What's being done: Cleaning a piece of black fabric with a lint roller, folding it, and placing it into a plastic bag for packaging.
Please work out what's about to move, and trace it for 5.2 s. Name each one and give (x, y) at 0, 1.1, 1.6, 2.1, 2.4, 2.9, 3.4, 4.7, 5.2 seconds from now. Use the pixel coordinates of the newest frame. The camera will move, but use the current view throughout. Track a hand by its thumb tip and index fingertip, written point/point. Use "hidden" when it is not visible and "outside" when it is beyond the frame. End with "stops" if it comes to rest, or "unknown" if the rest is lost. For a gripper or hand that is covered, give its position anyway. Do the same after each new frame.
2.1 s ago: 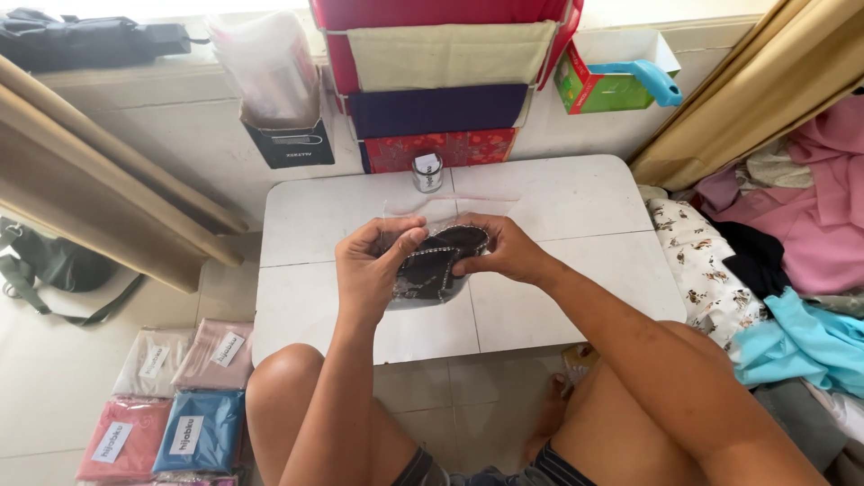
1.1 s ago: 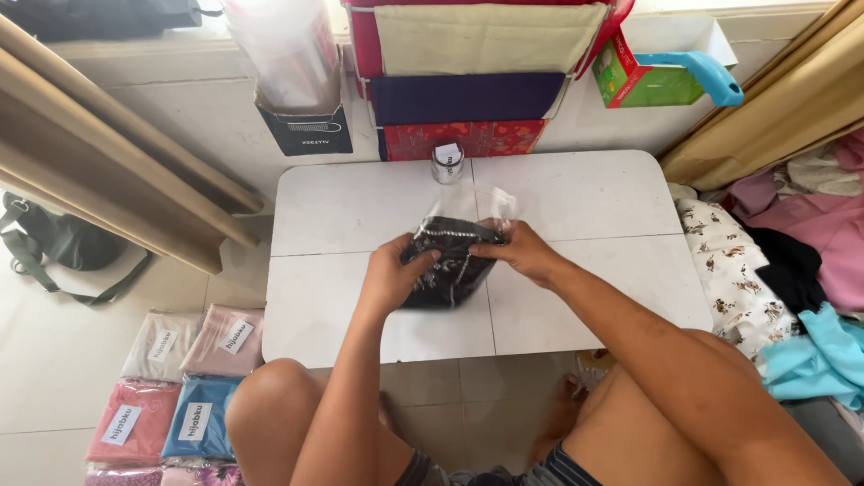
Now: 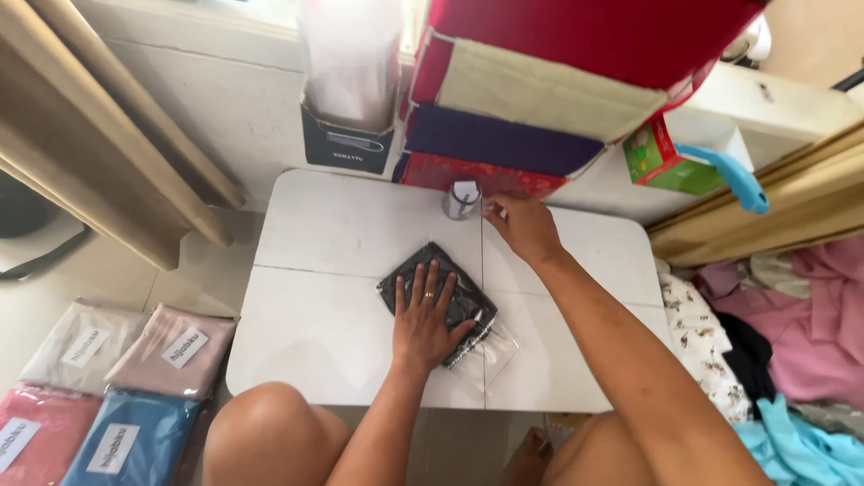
black fabric in clear plastic bag: (437, 300) (436, 301) (435, 297) (438, 295) (442, 297) (443, 297) (441, 296) (445, 319) (448, 325)
white hijabku label card: hidden (526, 285) (540, 372) (519, 361) (540, 353) (494, 343) (487, 334) (475, 322) (469, 318)
left hand: (476, 323)/(451, 278) (478, 326)/(467, 285) (479, 361)/(476, 352) (475, 359)/(475, 354) (483, 353)/(476, 351) (487, 355)/(483, 348) (492, 360)/(483, 362) (425, 309)/(393, 300) (432, 318)/(394, 296)
right hand: (487, 213)/(485, 203) (541, 282)/(539, 276) (547, 370)/(546, 346) (521, 352)/(522, 345) (543, 360)/(537, 342) (496, 343)/(494, 343) (504, 328)/(492, 337) (477, 321)/(483, 315) (476, 322)/(482, 311)

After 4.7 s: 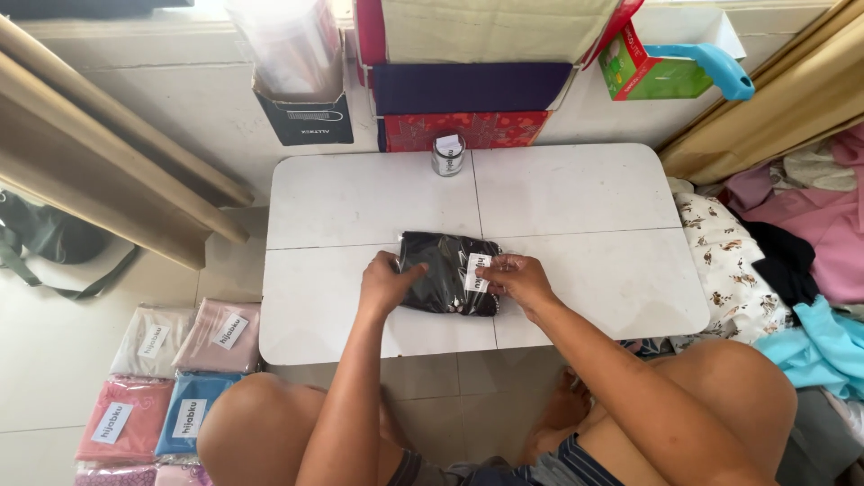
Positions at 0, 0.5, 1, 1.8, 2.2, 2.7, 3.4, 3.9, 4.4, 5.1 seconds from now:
black fabric in clear plastic bag: (448, 274) (451, 278) (451, 278) (447, 279) (459, 297) (458, 304) (461, 303) (462, 308) (463, 325) (463, 331)
white hijabku label card: (478, 273) (472, 269) (470, 273) (456, 271) (458, 278) (455, 290) (456, 292) (459, 293) (460, 307) (456, 312)
left hand: (426, 267)/(399, 264) (432, 274)/(397, 260) (432, 274)/(399, 260) (424, 274)/(390, 228) (448, 270)/(413, 262) (453, 258)/(436, 262) (444, 256)/(440, 246) (431, 265)/(431, 253) (428, 279)/(425, 270) (412, 280)/(421, 281)
right hand: (478, 271)/(486, 265) (478, 272)/(485, 261) (478, 267)/(476, 261) (510, 315)/(507, 298) (535, 257)/(551, 256) (493, 268)/(492, 264) (498, 256)/(496, 245) (499, 258)/(494, 254) (499, 276)/(499, 274) (502, 287)/(503, 288)

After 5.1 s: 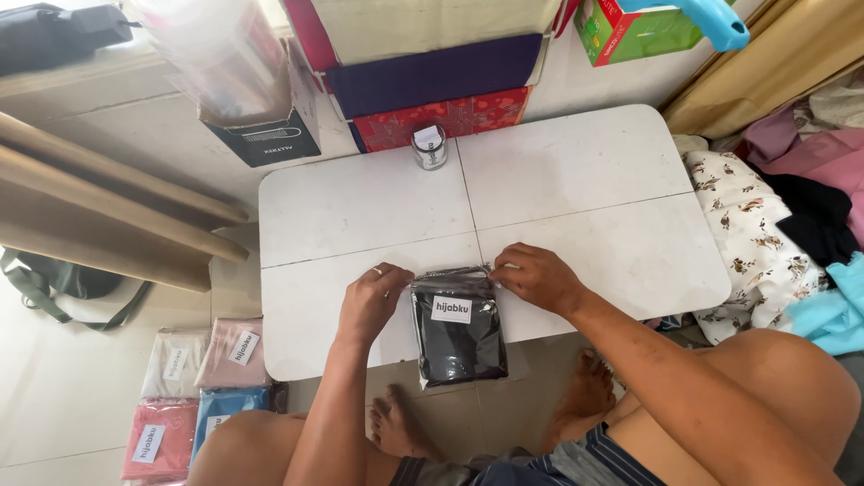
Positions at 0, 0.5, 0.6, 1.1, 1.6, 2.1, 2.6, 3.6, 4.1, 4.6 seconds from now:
black fabric in clear plastic bag: (459, 328) (456, 334) (457, 334) (450, 337) (457, 321) (498, 377) (470, 403) (416, 313) (420, 259) (390, 277)
white hijabku label card: (451, 309) (447, 315) (448, 315) (445, 326) (442, 324) hidden hidden hidden hidden hidden
left hand: (402, 282)/(410, 282) (410, 286)/(407, 293) (423, 296)/(401, 280) (427, 304)/(411, 292) (402, 304)/(355, 221) (437, 382)/(403, 274) (394, 375)/(408, 295) (372, 279)/(348, 248) (392, 232)/(378, 228) (354, 265)/(353, 252)
right hand: (497, 277)/(497, 278) (487, 285)/(489, 289) (480, 279)/(487, 284) (473, 301)/(482, 282) (488, 300)/(483, 258) (453, 328)/(459, 279) (480, 336)/(457, 261) (435, 245)/(440, 237) (433, 215)/(446, 211) (389, 219)/(389, 215)

